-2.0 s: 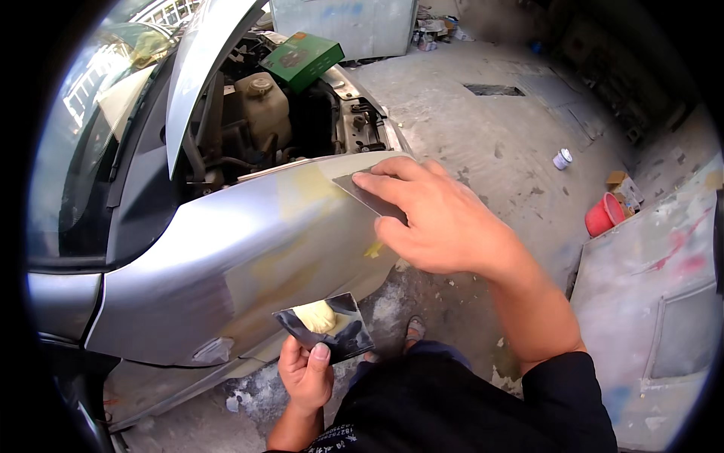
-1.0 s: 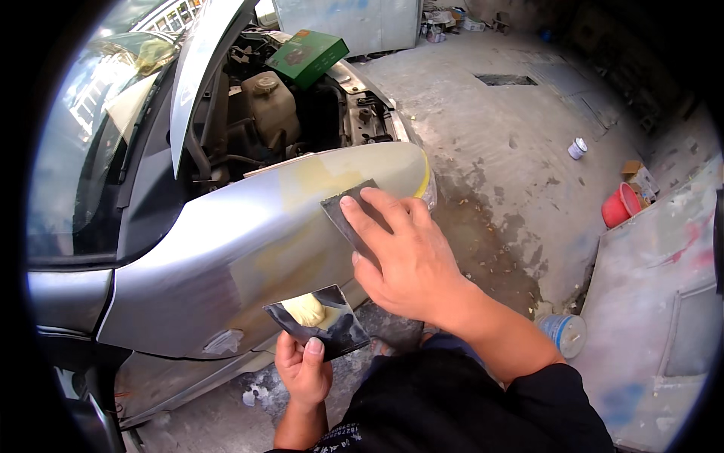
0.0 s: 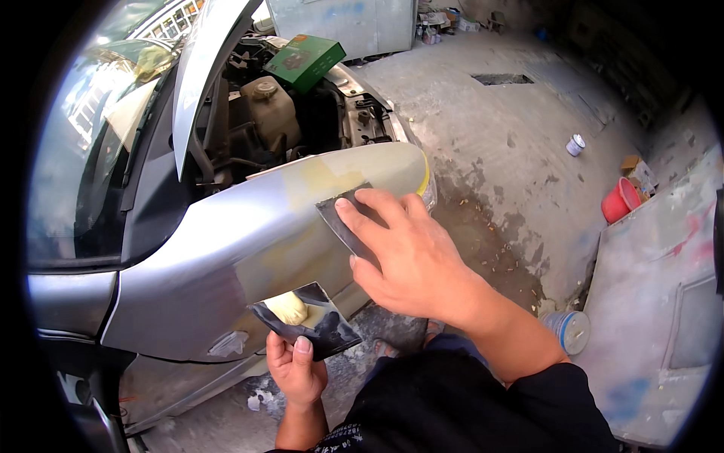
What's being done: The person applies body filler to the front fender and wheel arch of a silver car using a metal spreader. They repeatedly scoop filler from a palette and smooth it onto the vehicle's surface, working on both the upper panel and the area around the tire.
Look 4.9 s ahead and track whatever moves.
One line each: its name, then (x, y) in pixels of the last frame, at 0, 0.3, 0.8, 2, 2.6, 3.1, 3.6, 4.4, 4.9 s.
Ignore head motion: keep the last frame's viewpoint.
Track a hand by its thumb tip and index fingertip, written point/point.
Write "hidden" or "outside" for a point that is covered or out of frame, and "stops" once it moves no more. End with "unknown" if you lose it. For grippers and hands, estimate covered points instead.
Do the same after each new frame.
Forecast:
dark metal spreader: (348, 222) (358, 245) (388, 325) (410, 209) (414, 216) (402, 214) (407, 218) (396, 208) (416, 200)
metal palette with yellow filler: (307, 320) (296, 315) (311, 320) (345, 323) (343, 318) (336, 320) (341, 313) (323, 322) (316, 321)
left hand: (302, 342)/(288, 311) (294, 340)/(272, 305) (309, 344)/(283, 305) (351, 346)/(321, 321) (347, 343)/(318, 315) (341, 344)/(312, 317) (346, 336)/(314, 308) (324, 343)/(288, 312) (317, 345)/(286, 311)
right hand: (367, 258)/(351, 208) (369, 276)/(358, 228) (403, 358)/(376, 329) (405, 237)/(402, 205) (410, 244)/(407, 211) (397, 245)/(394, 209) (406, 251)/(399, 216) (386, 234)/(392, 191) (403, 226)/(413, 188)

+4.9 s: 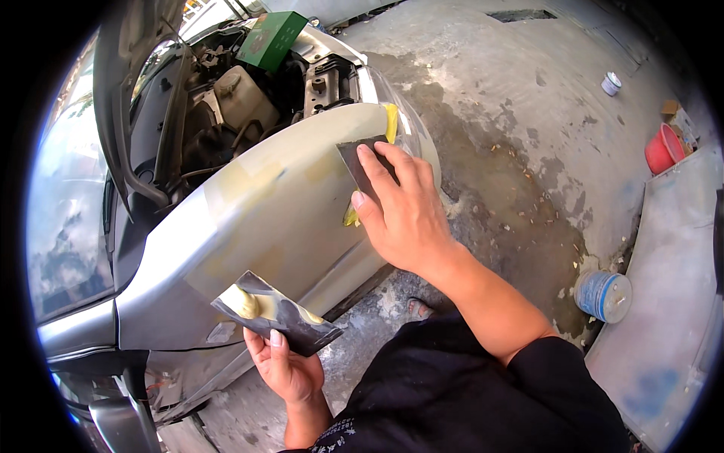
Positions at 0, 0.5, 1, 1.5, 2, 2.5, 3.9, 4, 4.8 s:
dark metal spreader: (369, 172) (350, 313) (402, 253) (395, 271) (376, 301) (318, 353) (297, 272) stops
metal palette with yellow filler: (277, 314) (292, 304) (297, 310) (316, 315) (278, 324) (281, 333) (241, 341) (240, 339) (235, 340)
left hand: (277, 337)/(249, 306) (291, 328)/(267, 294) (306, 340)/(271, 315) (340, 345)/(295, 325) (296, 355)/(261, 327) (292, 371)/(269, 334) (248, 365)/(222, 330) (246, 365)/(221, 328) (241, 365)/(215, 330)
right hand: (357, 206)/(362, 159) (377, 342)/(347, 302) (411, 284)/(397, 252) (414, 303)/(394, 275) (381, 330)/(367, 301) (324, 377)/(312, 357) (286, 273)/(314, 241) (281, 281)/(307, 248) (280, 285)/(303, 252)

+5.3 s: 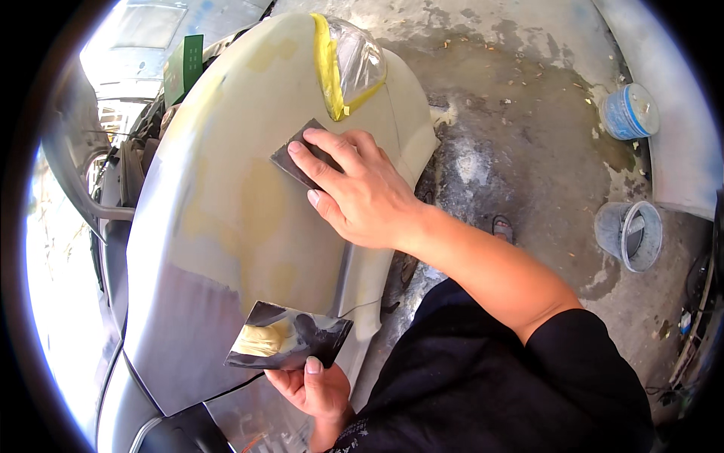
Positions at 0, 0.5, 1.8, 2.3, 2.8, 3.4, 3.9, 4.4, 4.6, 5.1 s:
dark metal spreader: (311, 161) (320, 151) (313, 233) (359, 194) (336, 152) (359, 164) (312, 198) (396, 296) (443, 238) (429, 252)
metal palette with yellow filler: (288, 337) (291, 335) (279, 339) (271, 347) (281, 346) (282, 344) (280, 343) (298, 327) (318, 326) (359, 327)
left hand: (313, 365)/(260, 339) (315, 362)/(261, 336) (300, 368)/(250, 337) (284, 372)/(236, 341) (294, 371)/(248, 344) (294, 368)/(250, 340) (291, 365)/(249, 338) (309, 352)/(268, 317) (324, 355)/(289, 316) (368, 350)/(329, 316)
right hand: (323, 196)/(301, 154) (333, 187)/(314, 146) (311, 259)/(306, 206) (378, 230)/(342, 211) (352, 173)/(312, 173) (351, 163)/(353, 134) (310, 231)/(312, 180) (416, 324)/(384, 306) (456, 263)/(419, 243) (449, 265)/(414, 247)

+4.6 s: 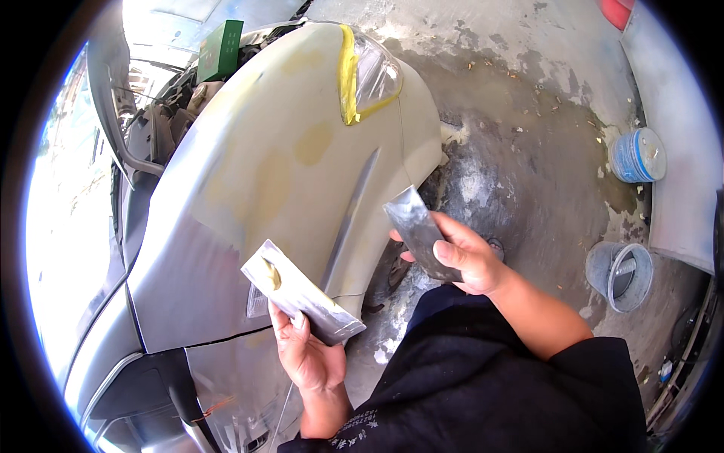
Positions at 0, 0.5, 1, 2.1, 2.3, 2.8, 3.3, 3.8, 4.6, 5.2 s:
dark metal spreader: (422, 234) (408, 244) (380, 253) (340, 216) (332, 179) (354, 219) (320, 212) (327, 183) (319, 221) (315, 163)
metal palette with yellow filler: (302, 292) (337, 299) (302, 298) (280, 329) (280, 328) (283, 323) (277, 332) (279, 327) (276, 325) (280, 334)
left hand: (303, 317)/(280, 280) (341, 319)/(313, 285) (315, 323)/(280, 300) (288, 348)/(257, 328) (288, 347)/(258, 326) (290, 344)/(261, 321) (283, 349)/(254, 328) (285, 346)/(255, 323) (282, 344)/(254, 322) (286, 352)/(257, 330)
right hand: (429, 257)/(402, 236) (422, 258)/(396, 238) (391, 290)/(370, 257) (341, 238)/(328, 208) (337, 210)/(323, 180) (354, 239)/(341, 213) (317, 235)/(316, 198) (329, 214)/(325, 177) (322, 248)/(313, 214) (324, 191)/(312, 157)

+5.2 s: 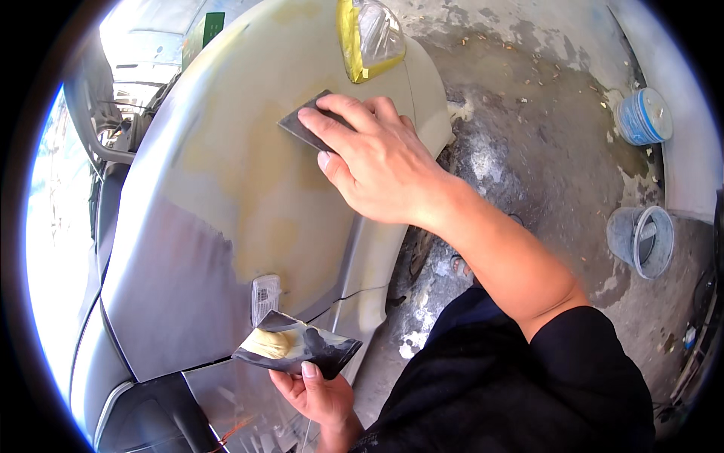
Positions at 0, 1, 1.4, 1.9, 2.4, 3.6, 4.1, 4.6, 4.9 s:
dark metal spreader: (318, 126) (342, 137) (349, 222) (353, 215) (403, 305) (538, 184) (496, 189) (475, 170) (476, 157)
metal palette with yellow filler: (296, 345) (297, 342) (296, 338) (298, 337) (313, 321) (477, 215) (465, 267) (441, 230) (385, 242)
left hand: (306, 366)/(268, 344) (308, 365)/(270, 340) (307, 361)/(269, 335) (309, 360)/(272, 334) (323, 351)/(279, 310) (450, 265)/(446, 228) (443, 280)/(431, 238) (441, 254)/(410, 213) (402, 275)/(375, 247)
right hand: (333, 159)/(314, 120) (346, 173)/(339, 130) (360, 248)/(342, 211) (365, 241)/(347, 206) (419, 325)/(393, 301) (555, 194)/(528, 151) (544, 201)/(502, 199) (505, 220)/(481, 189) (492, 192)/(475, 163)

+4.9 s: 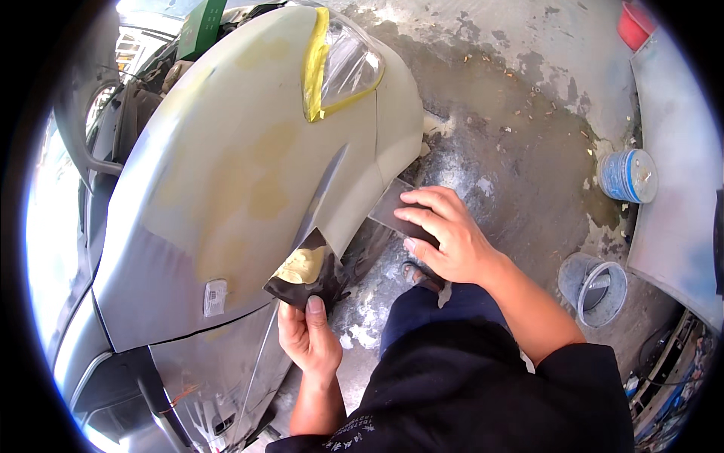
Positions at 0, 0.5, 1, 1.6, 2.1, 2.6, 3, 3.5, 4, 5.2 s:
dark metal spreader: (405, 212) (346, 167) (343, 173) (343, 151) (345, 150) (337, 147) (328, 153) (316, 154) (301, 167) (306, 168)
metal palette with yellow filler: (308, 274) (354, 310) (351, 309) stops
left hand: (317, 302)/(299, 277) (350, 321)/(346, 304) (348, 319)/(343, 301) stops
right hand: (413, 244)/(401, 218) (347, 193)/(335, 167) (344, 199)/(329, 175) (343, 182)/(336, 153) (345, 180)/(339, 146) (336, 178)/(333, 144) (327, 182)/(325, 145) (306, 176)/(320, 137) (288, 174)/(312, 134) (294, 170)/(313, 135)

